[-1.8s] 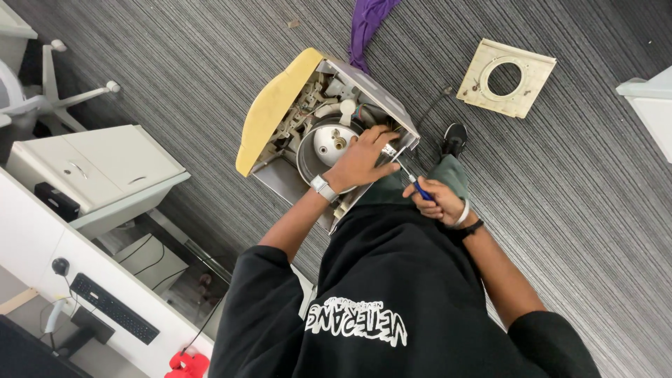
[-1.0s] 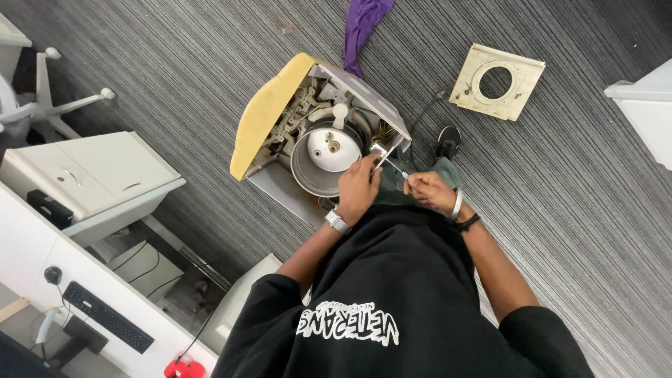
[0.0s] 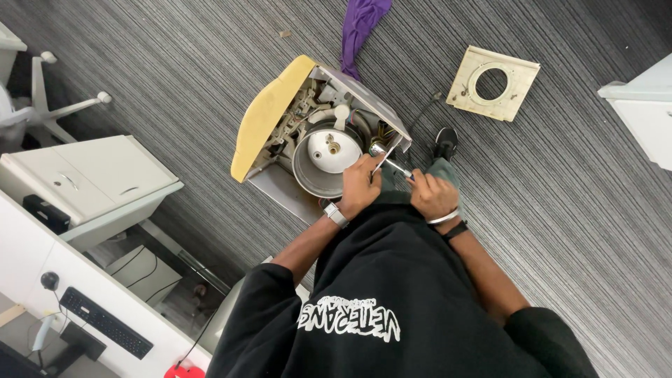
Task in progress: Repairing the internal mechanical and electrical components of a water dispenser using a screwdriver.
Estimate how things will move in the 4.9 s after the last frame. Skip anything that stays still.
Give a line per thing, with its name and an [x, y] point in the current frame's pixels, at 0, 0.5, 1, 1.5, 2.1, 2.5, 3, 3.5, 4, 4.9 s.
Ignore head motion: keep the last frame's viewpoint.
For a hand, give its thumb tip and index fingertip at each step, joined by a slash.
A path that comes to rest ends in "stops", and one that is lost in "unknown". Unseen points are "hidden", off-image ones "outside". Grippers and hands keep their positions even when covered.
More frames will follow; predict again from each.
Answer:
left hand: [377, 172]/[384, 156] [380, 172]/[389, 148] [374, 179]/[388, 152] [376, 178]/[391, 153] [380, 178]/[395, 154] [377, 175]/[392, 151] [380, 174]/[378, 156] [379, 175]/[375, 175] stops
right hand: [410, 178]/[414, 173] [412, 177]/[394, 193] [405, 183]/[398, 195] [408, 184]/[411, 188] [405, 184]/[408, 196] [408, 179]/[418, 184] [407, 179]/[391, 192] [405, 182]/[408, 194] [411, 181]/[423, 190] [410, 181]/[415, 198]

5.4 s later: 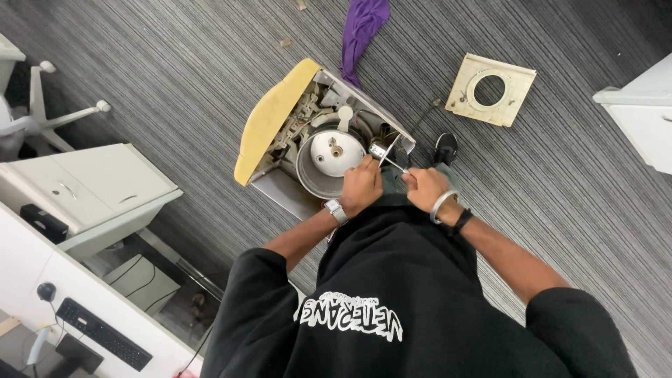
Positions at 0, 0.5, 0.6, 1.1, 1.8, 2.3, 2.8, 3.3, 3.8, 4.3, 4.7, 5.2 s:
blue-handled screwdriver: [406, 172] [414, 166] [411, 170] [408, 180] [446, 165] [411, 131] [406, 125] [398, 121] [382, 114] [366, 101] [353, 104] [344, 101]
yellow and white water dispenser: [323, 145] [326, 144] [325, 144] [324, 143] [319, 139] [305, 140] [311, 138] [302, 135] [314, 140] [309, 140] [316, 138] [304, 139]
left hand: [379, 169]/[376, 169] [383, 170]/[380, 170] [383, 170]/[380, 170] [387, 170]/[383, 174] [386, 178]/[384, 173] [322, 130]/[321, 126] [338, 112]/[330, 97] [315, 115]/[311, 96] [348, 110]/[346, 104] [329, 108]/[320, 97] [351, 104]/[348, 98] [304, 122]/[303, 116]
right hand: [405, 174]/[411, 181] [418, 169]/[424, 170] [411, 175]/[418, 174] [416, 178]/[403, 195] [441, 171]/[444, 179] [391, 142]/[401, 150] [395, 137]/[404, 145] [388, 128]/[399, 139] [375, 120]/[386, 122] [357, 107]/[370, 110] [349, 109]/[356, 105] [336, 110]/[346, 102]

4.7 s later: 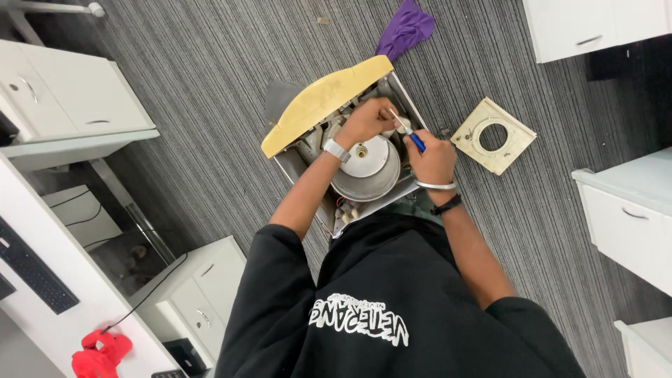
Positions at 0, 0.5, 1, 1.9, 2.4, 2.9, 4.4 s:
blue-handled screwdriver: [410, 132] [407, 128] [393, 153] [364, 44] [351, 61] [351, 65] [385, 161]
yellow and white water dispenser: [353, 144] [346, 143] [345, 145] [328, 144] [330, 142] [323, 144] [336, 98]
left hand: [398, 125]/[394, 117] [351, 126]/[349, 117] [326, 169]/[324, 167] [311, 214]/[295, 210] [309, 211]/[302, 207] [291, 209]/[288, 199] [285, 31]/[269, 9]
right hand: [405, 136]/[412, 134] [398, 134]/[407, 129] [387, 162]/[400, 169] [361, 52]/[363, 49] [346, 91]/[362, 66] [357, 83]/[360, 67] [378, 160]/[389, 172]

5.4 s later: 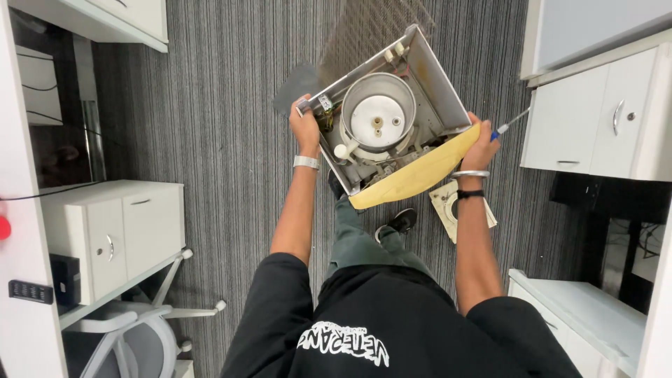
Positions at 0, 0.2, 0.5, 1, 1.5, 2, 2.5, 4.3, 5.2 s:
blue-handled screwdriver: [503, 128] [493, 171] [490, 193] [463, 141] [451, 136] [452, 124] [452, 186] [433, 192] [469, 296]
yellow and white water dispenser: [386, 124] [387, 137] [388, 149] [388, 145] [378, 137] [377, 125] [377, 124] hidden [375, 237]
left hand: [307, 107]/[308, 95] [310, 103]/[316, 96] [316, 109]/[322, 98] [320, 113]/[323, 91] [314, 87]/[319, 70] [319, 103]/[305, 78] [400, 174]/[383, 150] unknown
right hand: [487, 119]/[468, 111] [478, 160]/[463, 149] [477, 180]/[465, 171] [448, 151]/[458, 162] [440, 150]/[447, 156] [434, 131]/[442, 144] [455, 180]/[445, 174] [427, 193]/[436, 189] [450, 304]/[450, 297]

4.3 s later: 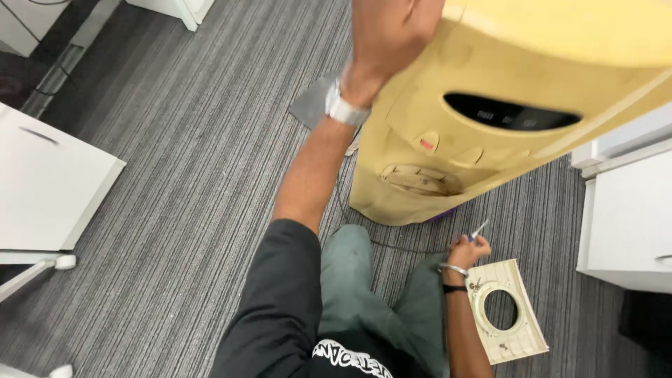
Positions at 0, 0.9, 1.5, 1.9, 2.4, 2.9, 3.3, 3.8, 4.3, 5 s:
blue-handled screwdriver: [474, 235] outside outside outside [534, 328] [398, 270] [378, 297] [383, 294] [404, 272] [408, 290]
yellow and white water dispenser: hidden [431, 196] [440, 253] [462, 218] [499, 200] [491, 189] [487, 180] [472, 174] [475, 182] [447, 233]
right hand: [465, 235]/[479, 233] outside outside outside [632, 359]/[540, 332] [379, 259]/[387, 259] [347, 286]/[372, 286] [372, 290]/[370, 266] [384, 262]/[389, 251] [391, 276]/[398, 285]

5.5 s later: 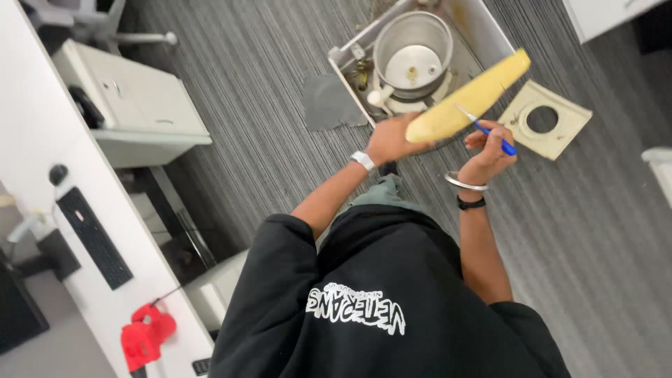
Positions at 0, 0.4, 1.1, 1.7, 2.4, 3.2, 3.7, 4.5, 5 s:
blue-handled screwdriver: [485, 129] [461, 157] [436, 176] [444, 191] [496, 180] [583, 161] [540, 27] outside outside
yellow and white water dispenser: [425, 68] [402, 47] [382, 24] [439, 10] [449, 36] outside outside outside outside
left hand: [430, 144]/[418, 114] [387, 89]/[360, 65] [358, 61]/[331, 41] [422, 94]/[407, 77] [435, 111]/[421, 116] [403, 22]/[398, 25] outside [443, 10]/outside [434, 29]/[432, 28]
right hand: [495, 129]/[482, 123] [473, 158]/[466, 154] [451, 178]/[440, 173] [462, 174]/[442, 181] [486, 103]/[471, 94] [646, 147]/[620, 135] outside/[583, 5] outside outside

